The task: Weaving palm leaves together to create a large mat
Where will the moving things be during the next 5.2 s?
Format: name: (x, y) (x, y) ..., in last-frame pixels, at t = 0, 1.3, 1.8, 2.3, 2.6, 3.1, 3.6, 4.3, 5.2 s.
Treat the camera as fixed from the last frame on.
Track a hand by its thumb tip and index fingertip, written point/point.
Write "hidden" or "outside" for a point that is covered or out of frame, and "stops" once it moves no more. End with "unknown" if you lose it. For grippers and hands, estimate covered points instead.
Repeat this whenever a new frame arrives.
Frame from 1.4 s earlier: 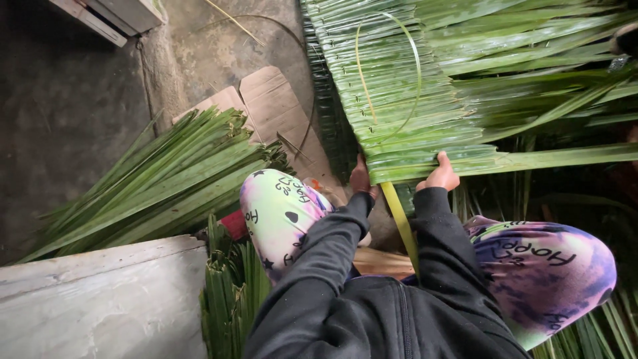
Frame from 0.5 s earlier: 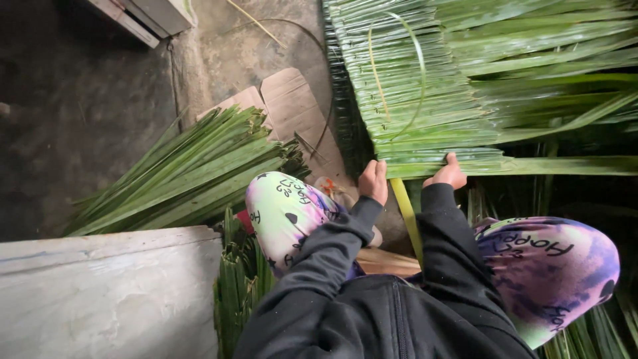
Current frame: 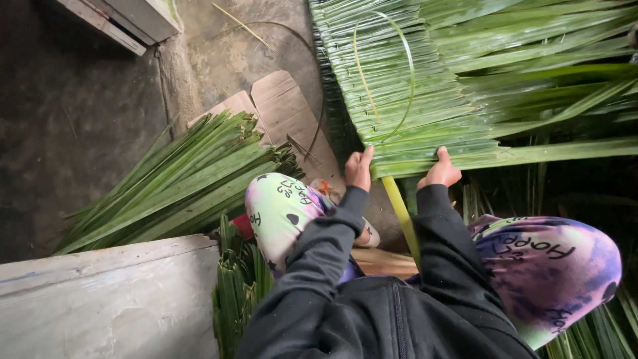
thin green stitching strip: (406, 44) (406, 44) (406, 44) (406, 44) (406, 44) (391, 40) (340, 62) (420, 112) (434, 98)
left hand: (374, 149)/(371, 156) (391, 146)/(380, 144) (389, 141)/(378, 143) (390, 140)/(379, 143) (390, 142)/(379, 144) (378, 117)/(371, 112) (357, 91)/(360, 96) (383, 145)/(375, 142) (386, 148)/(380, 147)
right hand: (444, 145)/(455, 160) (435, 130)/(447, 138) (439, 128)/(447, 140) (399, 133)/(407, 145) (394, 135)/(410, 147) (399, 138)/(412, 148) (396, 138)/(409, 147) (395, 141)/(409, 151) (393, 143)/(406, 150)

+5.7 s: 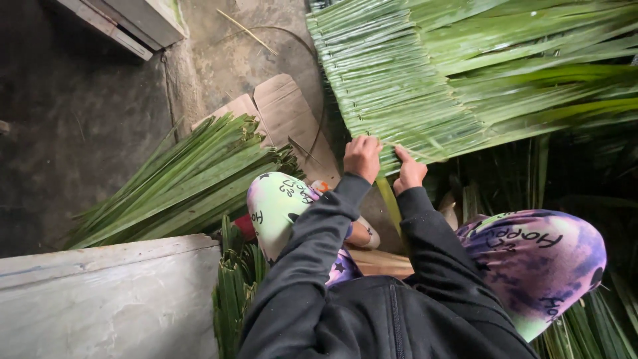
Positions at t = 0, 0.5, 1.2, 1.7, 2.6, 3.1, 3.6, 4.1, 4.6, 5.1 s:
thin green stitching strip: (414, 145) (375, 140) (380, 137) (386, 132) (418, 134) (417, 134) hidden hidden hidden (368, 133)
left hand: (382, 145)/(376, 146) (367, 158)/(372, 158) (356, 175)/(361, 171) (371, 186)/(373, 180) (380, 170)/(379, 168) (377, 169)/(380, 173) (381, 174)/(382, 171) (387, 161)/(384, 156) (381, 163)/(379, 160) (381, 146)/(384, 150)

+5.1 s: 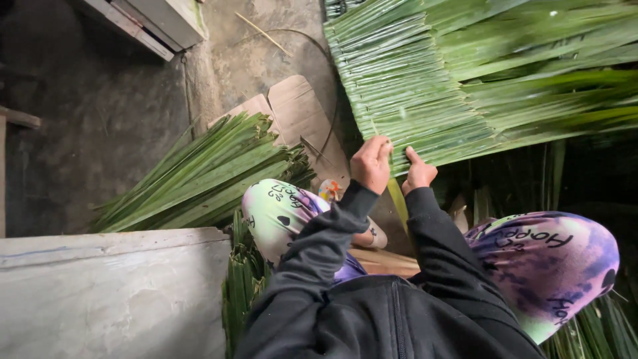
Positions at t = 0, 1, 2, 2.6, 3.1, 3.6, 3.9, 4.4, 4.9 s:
thin green stitching strip: (377, 130) (387, 130) (395, 105) (442, 127) (439, 134) (435, 88) stops
left hand: (391, 143)/(393, 147) (378, 82)/(378, 85) (407, 140)/(414, 149) (474, 200)/(478, 212) (476, 216)/(480, 230) (368, 140)/(377, 144) (402, 128)/(381, 128) (403, 138)/(389, 138) (370, 129)/(361, 125)
right hand: (407, 144)/(420, 154) (404, 145)/(417, 156) (404, 138)/(417, 148) (414, 142)/(425, 151) (418, 139)/(426, 148) (419, 135)/(429, 146) (423, 128)/(434, 140) (429, 136)/(431, 149) (418, 184)/(409, 192)

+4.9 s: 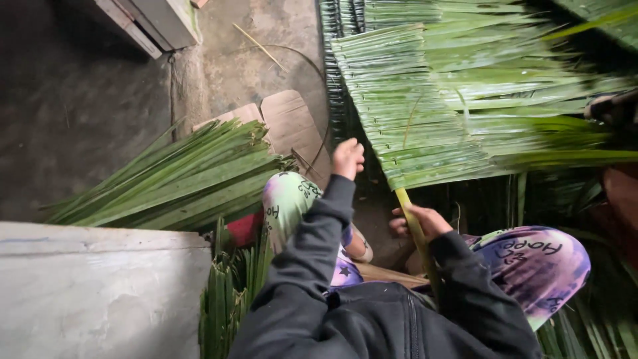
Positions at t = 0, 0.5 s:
woven palm leaf mat on a stick: (427, 105) (414, 109)
left hand: (362, 145)/(353, 141) (242, 198)/(238, 190)

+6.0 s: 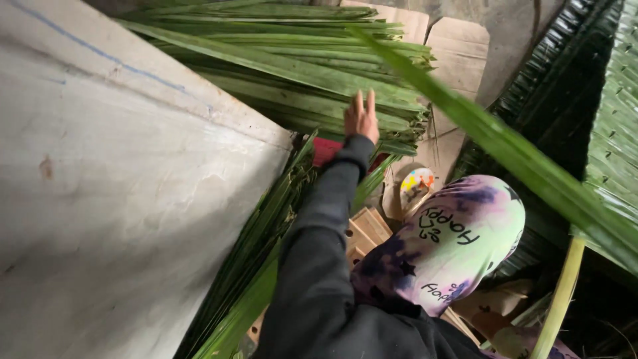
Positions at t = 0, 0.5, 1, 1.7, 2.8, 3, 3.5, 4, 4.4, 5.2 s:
woven palm leaf mat on a stick: (616, 140) (616, 140) (616, 140) (616, 140) (616, 140) (616, 140) (616, 140) (616, 140) (616, 140) outside
long green palm leaf: hidden hidden (546, 226) (490, 207) (584, 270) (572, 264) (560, 263) (468, 214) (437, 198) (446, 195)
long green palm leaf: (289, 68) (271, 76) outside (637, 297) outside (602, 262) (585, 260) (495, 217) (460, 199) (471, 195)
left hand: (376, 118)/(372, 88) (358, 94)/(353, 93) outside (589, 266)/(602, 254) (587, 264)/(603, 241) (583, 266)/(599, 246) (571, 261)/(576, 241) (512, 215)/(509, 204) (484, 205)/(483, 195) (493, 196)/(494, 184)

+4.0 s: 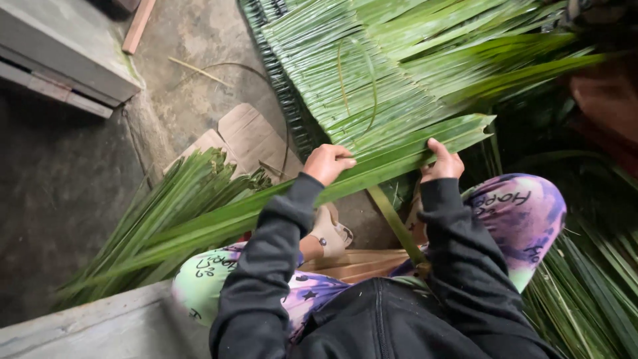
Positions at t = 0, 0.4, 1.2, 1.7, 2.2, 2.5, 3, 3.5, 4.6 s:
woven palm leaf mat on a stick: (369, 72) (369, 72) (373, 69) (370, 69) (379, 71) stops
long green palm leaf: (344, 186) (335, 190) (331, 185) (324, 187) (326, 186) (330, 184) (329, 185) (329, 183) (332, 188)
long green palm leaf: (354, 173) (343, 177) (341, 170) (335, 173) (337, 172) stops
right hand: (431, 141)/(444, 141) (430, 135)/(446, 143) (367, 181)/(363, 178) (368, 144)/(378, 152) (374, 145)/(387, 150) (378, 145)/(388, 150) (377, 142)/(387, 148) (374, 141)/(383, 149) (370, 152)/(384, 153)

